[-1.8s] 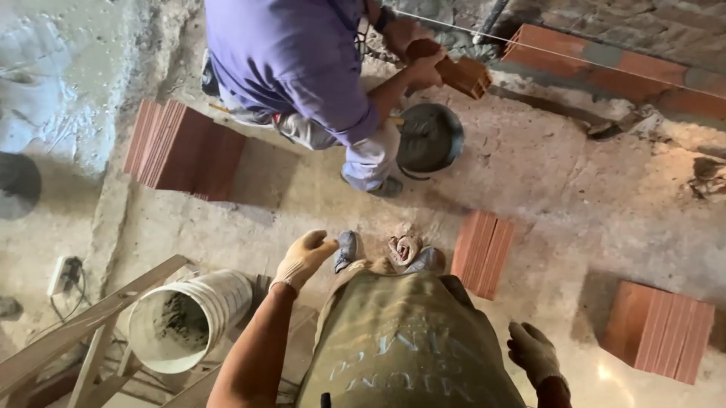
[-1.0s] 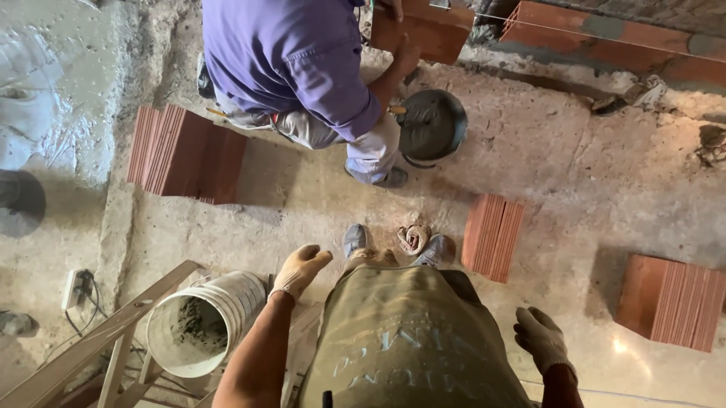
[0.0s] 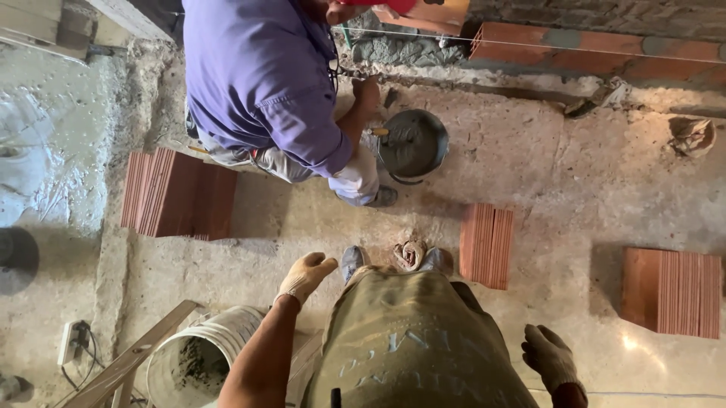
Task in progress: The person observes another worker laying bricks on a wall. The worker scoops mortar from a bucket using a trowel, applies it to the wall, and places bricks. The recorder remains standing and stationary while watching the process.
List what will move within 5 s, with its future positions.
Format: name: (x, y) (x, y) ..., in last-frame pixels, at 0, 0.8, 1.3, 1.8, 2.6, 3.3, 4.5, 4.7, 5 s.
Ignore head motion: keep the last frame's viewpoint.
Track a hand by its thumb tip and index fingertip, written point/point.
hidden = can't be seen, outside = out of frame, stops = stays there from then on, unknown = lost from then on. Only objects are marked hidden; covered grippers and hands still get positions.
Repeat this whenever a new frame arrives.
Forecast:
right hand: (527, 326)/(525, 335) (522, 314)/(526, 320) (523, 315)/(526, 319) (523, 314)/(530, 319) (526, 314)/(534, 319) (521, 315)/(529, 320) (520, 314)/(524, 318) (520, 313)/(528, 316) (522, 309)/(529, 314)

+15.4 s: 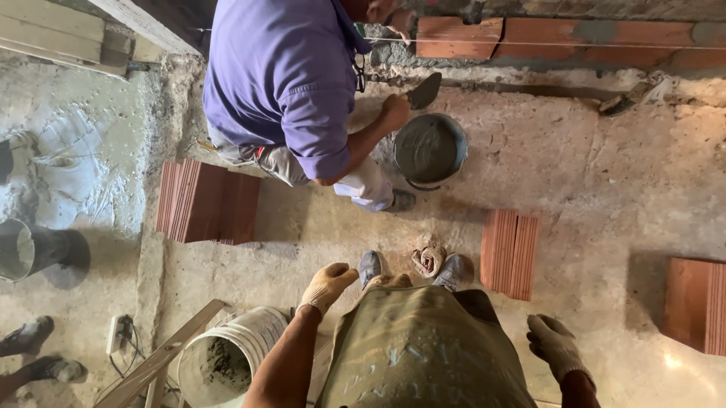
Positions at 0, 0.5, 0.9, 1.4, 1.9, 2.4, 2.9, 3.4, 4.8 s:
left hand: (354, 274)/(341, 281) (353, 273)/(338, 280) (352, 275)/(335, 281) (352, 275)/(337, 281) (353, 277)/(339, 285) (355, 281)/(349, 289) (355, 283)/(342, 290) (357, 284)/(345, 293) (362, 293)/(357, 301)
right hand: (530, 317)/(532, 319) (530, 316)/(533, 318) (528, 315)/(533, 318) (528, 314)/(533, 319) (527, 316)/(532, 320) (526, 317)/(531, 318) (531, 316)/(538, 319) (534, 319)/(540, 322) (537, 338)/(533, 336)

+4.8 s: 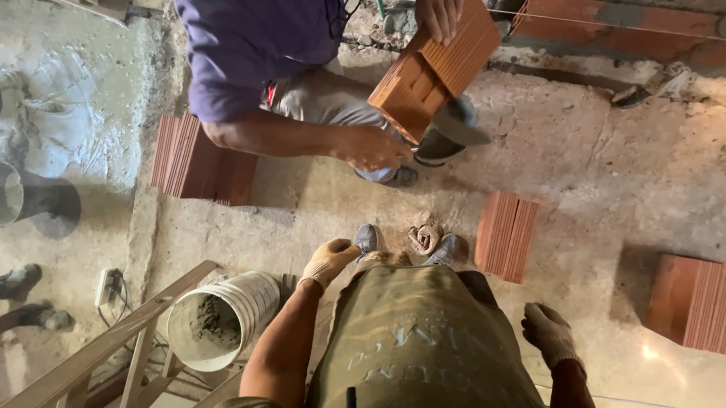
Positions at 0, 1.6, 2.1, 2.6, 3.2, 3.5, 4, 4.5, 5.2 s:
left hand: (359, 250)/(353, 258) (315, 215)/(310, 213) (287, 221)/(291, 222) (311, 223)/(300, 220) (355, 253)/(344, 269) (344, 246)/(337, 242) (327, 245)/(326, 240) (328, 247)/(314, 262) (334, 247)/(327, 252)
right hand: (528, 308)/(523, 307) (545, 248)/(544, 252) (485, 236)/(489, 234) (521, 171)/(499, 185) (516, 122)/(492, 144) (518, 122)/(491, 145) (505, 128)/(479, 152) (501, 134)/(475, 156) (501, 183)/(496, 201)

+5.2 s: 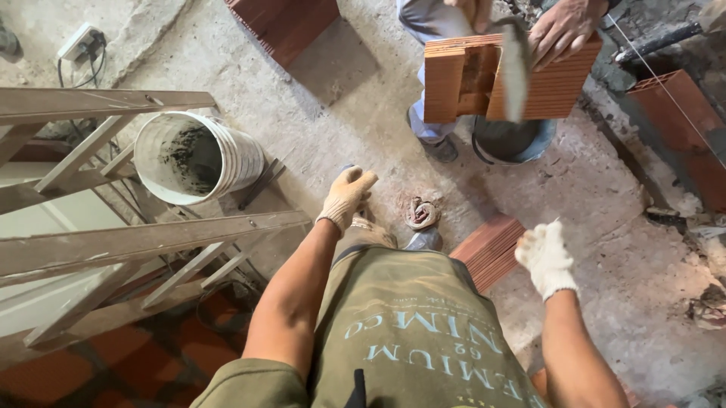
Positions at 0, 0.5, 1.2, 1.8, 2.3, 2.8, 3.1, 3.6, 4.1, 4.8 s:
left hand: (378, 172)/(360, 170) (381, 171)/(361, 167) (371, 178)/(355, 175) (371, 179)/(356, 176) (371, 186)/(363, 182) (332, 215)/(334, 220) (340, 216)/(337, 217) (348, 212)/(344, 211) (344, 220)/(347, 230) (355, 211)/(349, 211)
right hand: (554, 219)/(536, 229) (524, 274)/(515, 283) (524, 261)/(516, 268) (522, 262)/(514, 268) (512, 269)/(516, 272) (502, 278)/(510, 275) (508, 269)/(518, 266) (507, 273)/(515, 271) (509, 269)/(509, 269) (508, 263)/(513, 263)

